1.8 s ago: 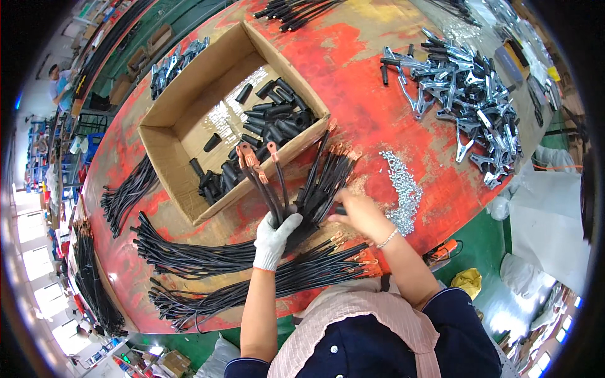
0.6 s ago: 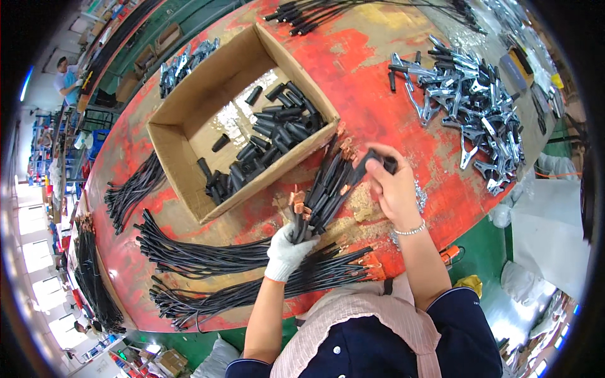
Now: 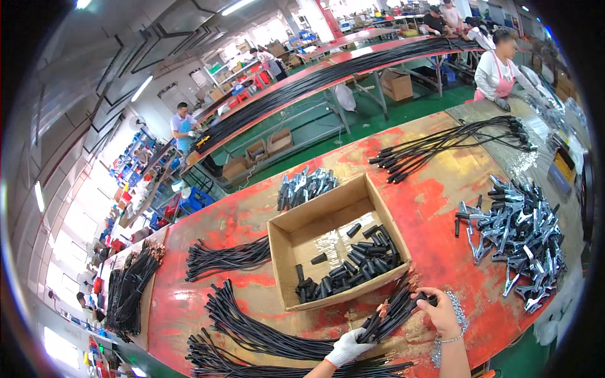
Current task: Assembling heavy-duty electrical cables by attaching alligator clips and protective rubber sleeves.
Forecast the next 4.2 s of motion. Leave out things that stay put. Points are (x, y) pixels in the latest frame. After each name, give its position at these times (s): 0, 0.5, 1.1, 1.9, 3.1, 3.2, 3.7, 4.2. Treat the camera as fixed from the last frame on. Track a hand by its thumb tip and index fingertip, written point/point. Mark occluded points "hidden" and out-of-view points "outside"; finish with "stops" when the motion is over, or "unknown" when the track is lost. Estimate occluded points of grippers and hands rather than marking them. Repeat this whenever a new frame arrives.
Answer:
black cable bundle with copper lugs: (310, 349) (308, 348) (300, 345) (303, 345) (306, 346) (307, 348) (297, 350) (294, 343)
handful of black rubber sleeves: (425, 300) (379, 338) (409, 294) (409, 282) hidden hidden hidden hidden
left hand: (374, 344)/(369, 339) (367, 337)/(363, 333) (361, 332)/(354, 328) (367, 341)/(363, 334) (380, 343)/(380, 331) stops
right hand: (417, 304)/(419, 293) (370, 349)/(384, 342) (407, 298)/(407, 286) (406, 288)/(409, 274) (372, 246)/(365, 250) (373, 246)/(366, 250) (375, 246)/(369, 244) (370, 230)/(368, 228)

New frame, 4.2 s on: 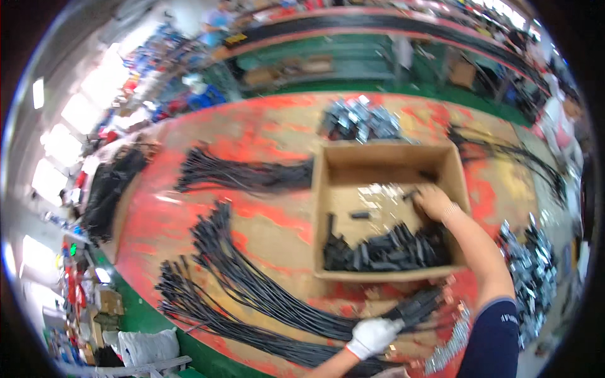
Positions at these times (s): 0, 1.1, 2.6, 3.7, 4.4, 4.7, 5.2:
black cable bundle with copper lugs: (293, 310) (304, 319) (309, 321) (296, 318) (297, 321) (300, 317) (305, 318)
handful of black rubber sleeves: hidden (401, 231) (472, 306) (457, 312) (429, 325) (452, 315) (459, 307)
left hand: (392, 332)/(397, 326) (392, 335)/(399, 327) (375, 339)/(373, 329) (377, 343)/(374, 330) (378, 324)/(379, 315) (376, 327)/(376, 321) (374, 333)/(374, 325)
right hand: (415, 204)/(412, 200) (404, 233)/(396, 235) (478, 294)/(476, 286) (446, 312)/(452, 301) (423, 321)/(427, 311) (455, 307)/(454, 297) (461, 296)/(461, 289)

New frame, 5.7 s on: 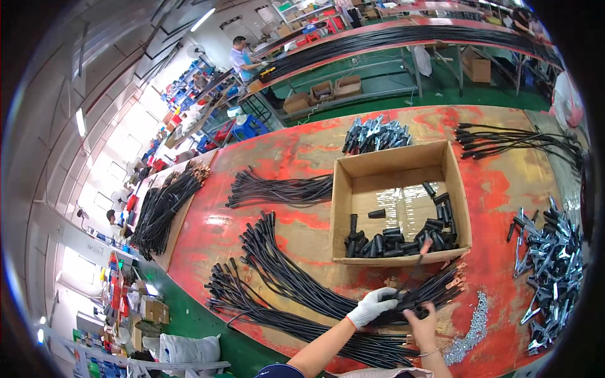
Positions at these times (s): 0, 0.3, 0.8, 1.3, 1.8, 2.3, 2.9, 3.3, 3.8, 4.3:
open cardboard box: (399, 206) (399, 206) (399, 206) (399, 206) (399, 206) (399, 206) (393, 207) (379, 224) stops
handful of black rubber sleeves: (419, 311) (437, 317) (453, 307) (474, 292) (472, 294) (401, 325) (443, 348) (439, 342) (345, 344) (386, 373)
left hand: (397, 303)/(399, 297) (395, 302)/(397, 296) (394, 310)/(397, 305) (391, 319)/(394, 314) (391, 319)/(394, 316) (390, 316)/(396, 302) (359, 269)/(355, 259) (375, 315)/(376, 297) (341, 349)/(346, 337) (336, 361)/(348, 338)
right hand: (407, 314)/(418, 307) (434, 307)/(435, 303) (447, 307)/(446, 300) (482, 281)/(479, 275) (468, 291)/(470, 276) (396, 326)/(404, 320) (455, 329)/(450, 325) (448, 331)/(449, 318) (349, 333)/(359, 311) (391, 367)/(400, 356)

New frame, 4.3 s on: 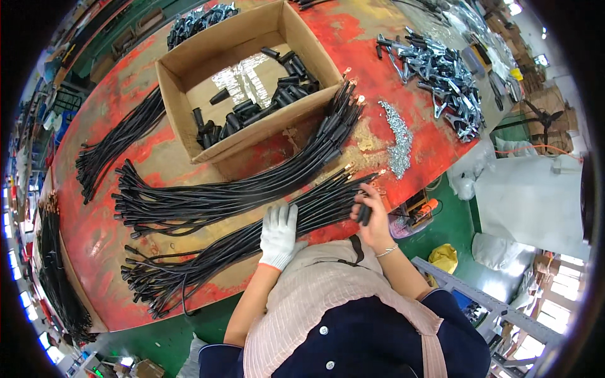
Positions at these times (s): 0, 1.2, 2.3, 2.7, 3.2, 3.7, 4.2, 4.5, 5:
black cable bundle with copper lugs: (244, 241) (247, 245) (247, 245) (247, 245) (247, 245) (254, 234) (249, 230) (252, 237) (256, 238)
handful of black rubber sleeves: (364, 210) (292, 69) (290, 81) (272, 73) (256, 65) (366, 244) (321, 242) (325, 239) (324, 245)
left hand: (305, 243)/(295, 208) (315, 231)/(303, 201) (316, 232)/(305, 201) (316, 231)/(304, 201) (313, 232)/(301, 201) (310, 228)/(304, 191) (303, 228)/(296, 206) (306, 231)/(303, 211) (312, 229)/(310, 209)
right hand: (364, 199)/(360, 186) (296, 68)/(292, 67) (293, 87)/(285, 79) (263, 84)/(268, 79) (247, 70)/(248, 66) (365, 235)/(360, 223) (320, 230)/(314, 218) (319, 227)/(313, 226) (317, 235)/(316, 235)

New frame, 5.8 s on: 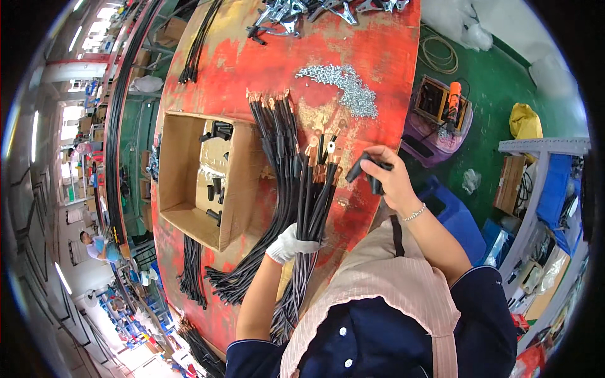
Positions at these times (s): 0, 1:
right hand: (363, 164)/(364, 153) (365, 160)/(355, 145)

